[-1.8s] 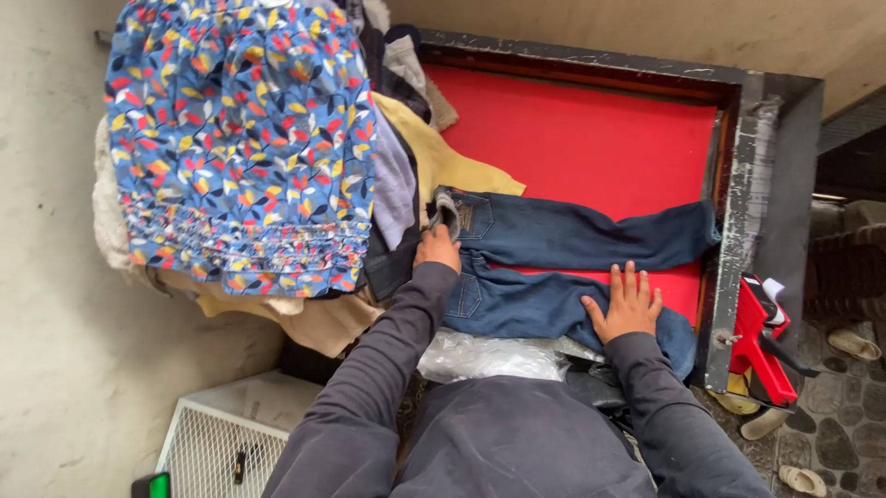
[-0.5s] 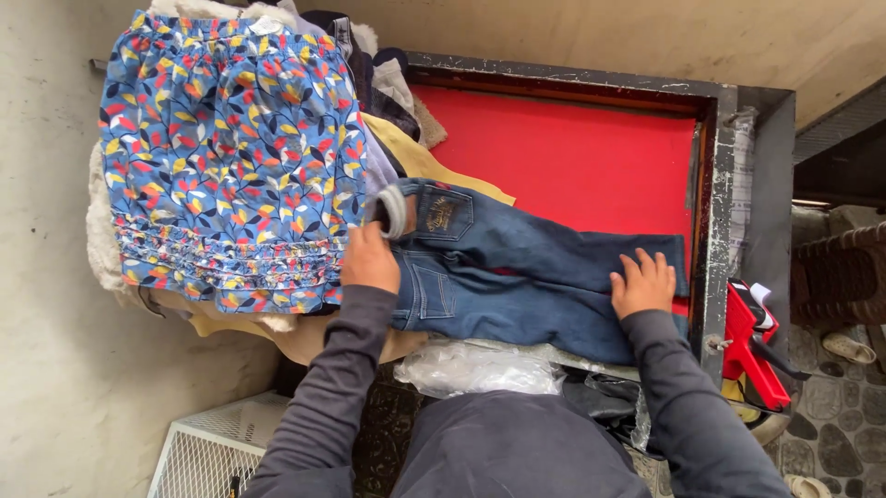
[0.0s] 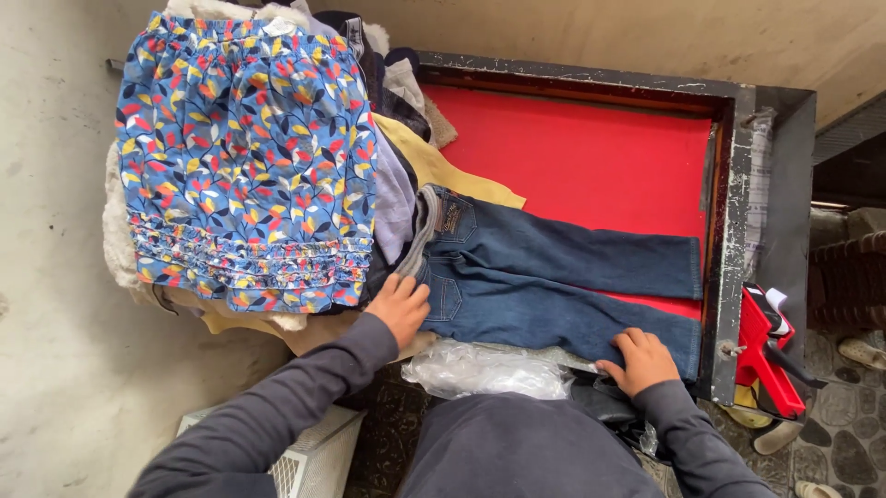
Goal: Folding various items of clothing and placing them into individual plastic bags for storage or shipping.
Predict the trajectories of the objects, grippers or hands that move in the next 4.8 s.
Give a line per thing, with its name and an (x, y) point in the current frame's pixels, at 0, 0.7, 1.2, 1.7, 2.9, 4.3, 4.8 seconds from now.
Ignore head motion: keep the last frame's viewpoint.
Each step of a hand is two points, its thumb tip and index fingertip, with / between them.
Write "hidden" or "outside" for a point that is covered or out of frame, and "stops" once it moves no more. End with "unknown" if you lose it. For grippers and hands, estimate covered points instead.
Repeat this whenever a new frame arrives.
blue denim jeans: (547, 277) (556, 261) (560, 255) (560, 259) (526, 260) (524, 265) (528, 276)
left hand: (434, 328)/(423, 308) (445, 222)/(443, 191) (434, 215)/(407, 184) (438, 234)/(410, 221) (383, 253)/(359, 239) (394, 254)/(377, 252) (441, 251)/(422, 246)
right hand: (602, 364)/(615, 344) (671, 253)/(665, 243) (620, 279)/(628, 252) (633, 277)/(641, 255) (649, 264)/(669, 242) (652, 272)/(671, 263) (547, 267)/(583, 249)

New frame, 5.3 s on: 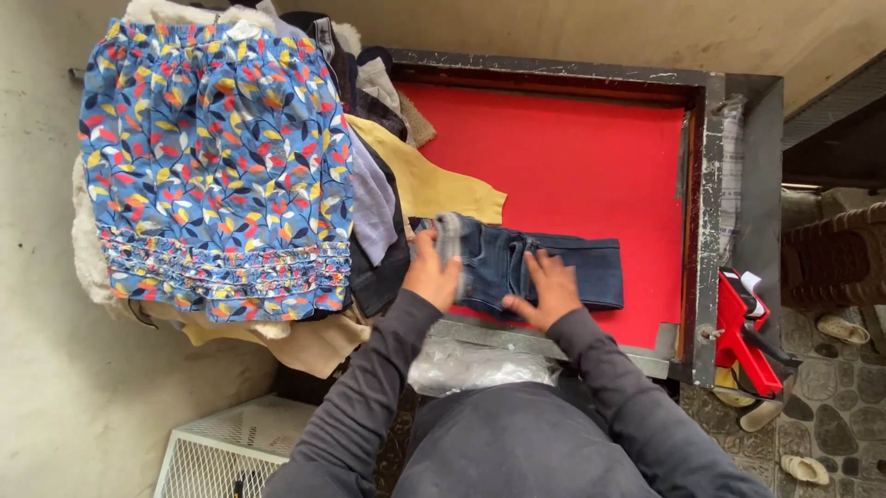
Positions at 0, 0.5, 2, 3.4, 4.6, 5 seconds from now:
blue denim jeans: (515, 267) (584, 267) (621, 296) stops
clear plastic bag with label: hidden hidden hidden (525, 311) (568, 226) (558, 241)
left hand: (455, 258)/(436, 235) (555, 298)/(558, 267) (485, 338)/(483, 339) (486, 361)/(489, 344) (501, 354)/(503, 349) (525, 377)/(516, 365)
right hand: (505, 299)/(528, 252) (605, 289)/(645, 305) (568, 317)/(585, 288) (547, 268)/(551, 272) (659, 264)/(677, 270) (617, 291)/(642, 295)

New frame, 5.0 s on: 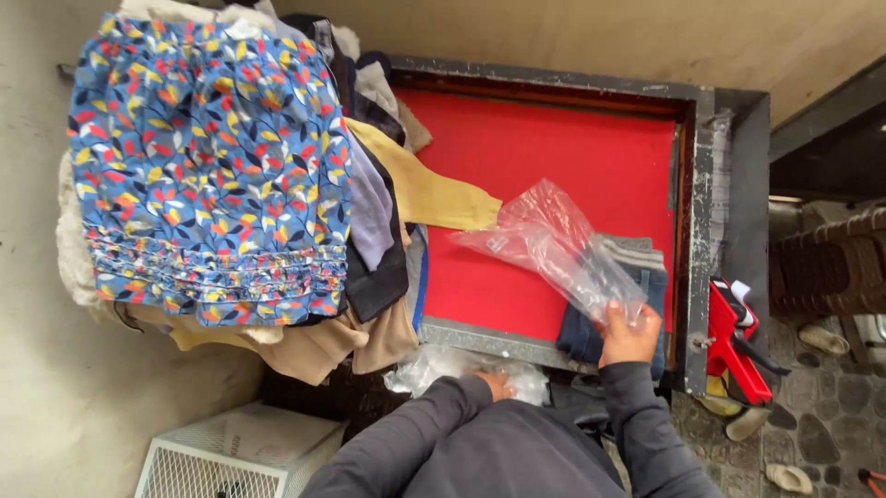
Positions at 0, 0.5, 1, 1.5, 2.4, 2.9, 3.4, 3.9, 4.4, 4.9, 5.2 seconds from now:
blue denim jeans: (613, 302) (613, 302) (613, 302) (620, 294) (612, 286) (620, 278) (560, 343) (578, 291) (557, 288) (557, 266) (542, 264)
clear plastic bag with label: (554, 249) (531, 282) (509, 273) (513, 244) (495, 254) (506, 255) (522, 237) (557, 254) (549, 245) stops
left hand: (520, 387)/(511, 374) (472, 238)/(477, 255) (468, 266)/(470, 221) (488, 317)/(494, 289) (440, 256)/(432, 250) (473, 287)/(485, 292) (518, 281)/(539, 252) (544, 347)/(582, 333) (496, 310)/(500, 295) (503, 308)/(516, 288) (507, 314)/(518, 307)
right hand: (612, 299)/(637, 304) (537, 377)/(564, 348) (552, 298)/(561, 277) (590, 271)/(593, 257) (576, 293)/(629, 260) (609, 287)/(645, 255) (563, 368)/(559, 300) (569, 279)/(614, 278) (543, 349)/(545, 307) (532, 302)/(549, 287) (512, 325)/(517, 281)

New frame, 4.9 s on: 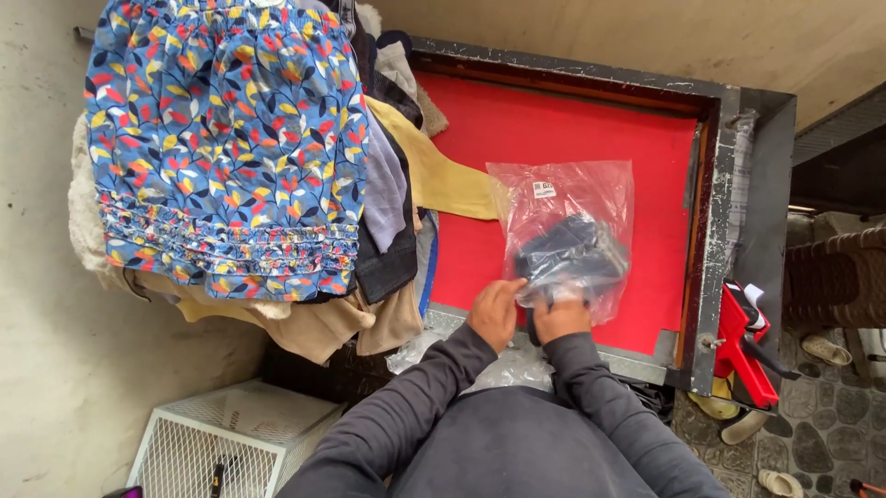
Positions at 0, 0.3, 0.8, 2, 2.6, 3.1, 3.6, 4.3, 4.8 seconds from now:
blue denim jeans: (570, 259) (557, 255) (549, 241) (530, 234) (529, 237) (547, 229) (532, 247) (523, 268) (518, 281)
clear plastic bag with label: (563, 238) (558, 236) (549, 250) (533, 266) (531, 269) (548, 247) (535, 269) (522, 285) (523, 286)
left hand: (511, 298)/(526, 279) (515, 305)/(526, 298) (521, 334)/(538, 309) (521, 348)/(520, 341) (540, 379)/(527, 365) (510, 322)/(523, 298) (482, 314)/(502, 295) (474, 308)/(463, 301) (461, 274)/(460, 261)
right hand: (539, 295)/(557, 281) (518, 316)/(525, 273) (509, 276)/(516, 247) (493, 313)/(491, 296) (577, 272)/(580, 270) (574, 233)/(591, 229) (545, 302)/(537, 291) (580, 334)/(577, 311) (603, 299)/(594, 299)

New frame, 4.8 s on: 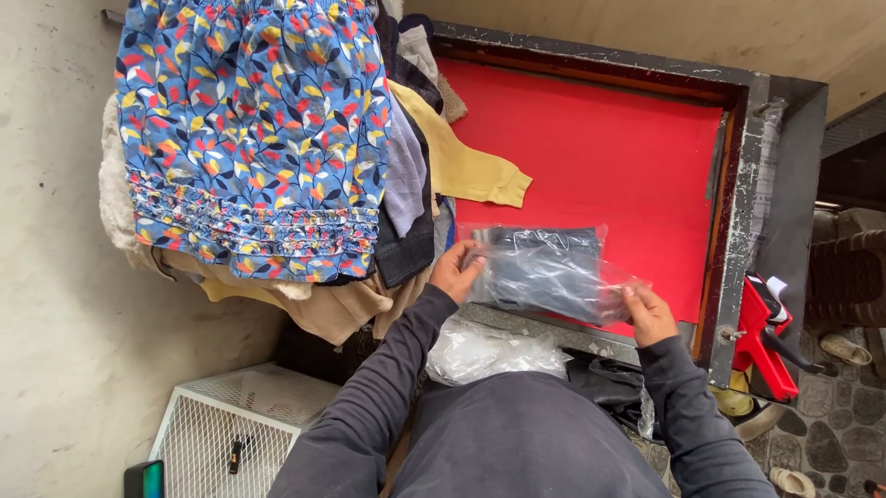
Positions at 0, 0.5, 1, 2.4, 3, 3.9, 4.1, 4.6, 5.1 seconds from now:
blue denim jeans: (537, 268) (535, 268) (537, 259) (558, 276) (554, 253) (552, 238) (545, 265) (616, 207) (633, 216)
clear plastic bag with label: (544, 273) (534, 268) (536, 258) (556, 274) (554, 249) (551, 232) (545, 263) (612, 203) (634, 212)
left hand: (482, 260)/(481, 246) (456, 231)/(452, 226) (477, 254)/(474, 258) (550, 286)/(559, 256) (547, 284)/(539, 240) (517, 252)/(528, 231) (501, 237)/(516, 232) (488, 255)/(497, 251) (501, 285)/(505, 279)
right hand: (626, 287)/(615, 288) (615, 247)/(602, 261) (585, 306)/(596, 265) (612, 267)/(618, 270) (547, 287)/(564, 254) (604, 270)/(645, 251) (591, 281)/(620, 277) (585, 281)/(602, 255) (600, 286)/(583, 265)

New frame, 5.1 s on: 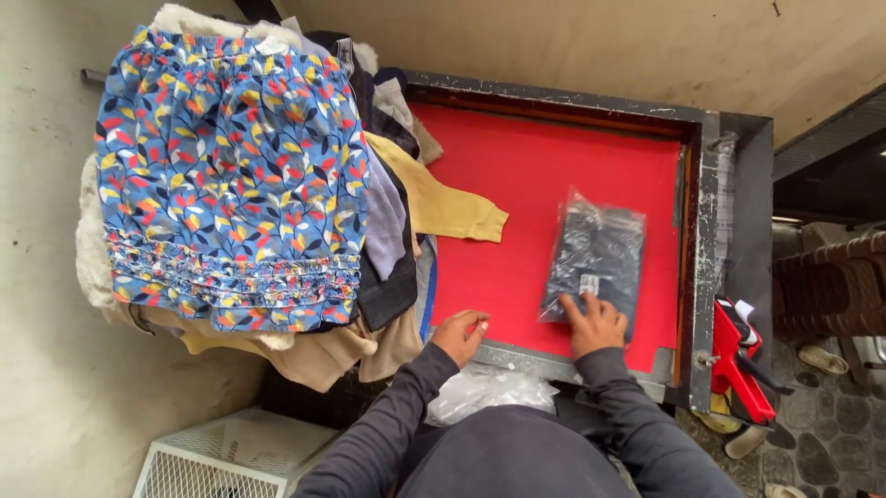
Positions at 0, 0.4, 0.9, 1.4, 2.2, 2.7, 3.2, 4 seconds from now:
blue denim jeans: (597, 266) (645, 196) (649, 207) stops
clear plastic bag with label: (597, 263) (644, 193) (649, 205) stops
blue leaf-print skirt: (231, 180) (231, 180) (238, 184) (568, 266) (534, 308) (524, 305) (532, 304) (534, 299)
left hand: (484, 324)/(488, 318) (426, 259)/(430, 251) (348, 190)/(347, 189) (519, 299)/(525, 282) (458, 315)/(439, 300) (437, 256)/(433, 250) (462, 345)/(454, 334) (457, 310)/(455, 303)
right hand: (580, 318)/(562, 299) (626, 249)/(621, 215) (530, 309)/(532, 288) (617, 209)/(625, 189) (569, 330)/(578, 299) (599, 358)/(614, 351) (618, 355)/(625, 333) (567, 373)/(574, 371)

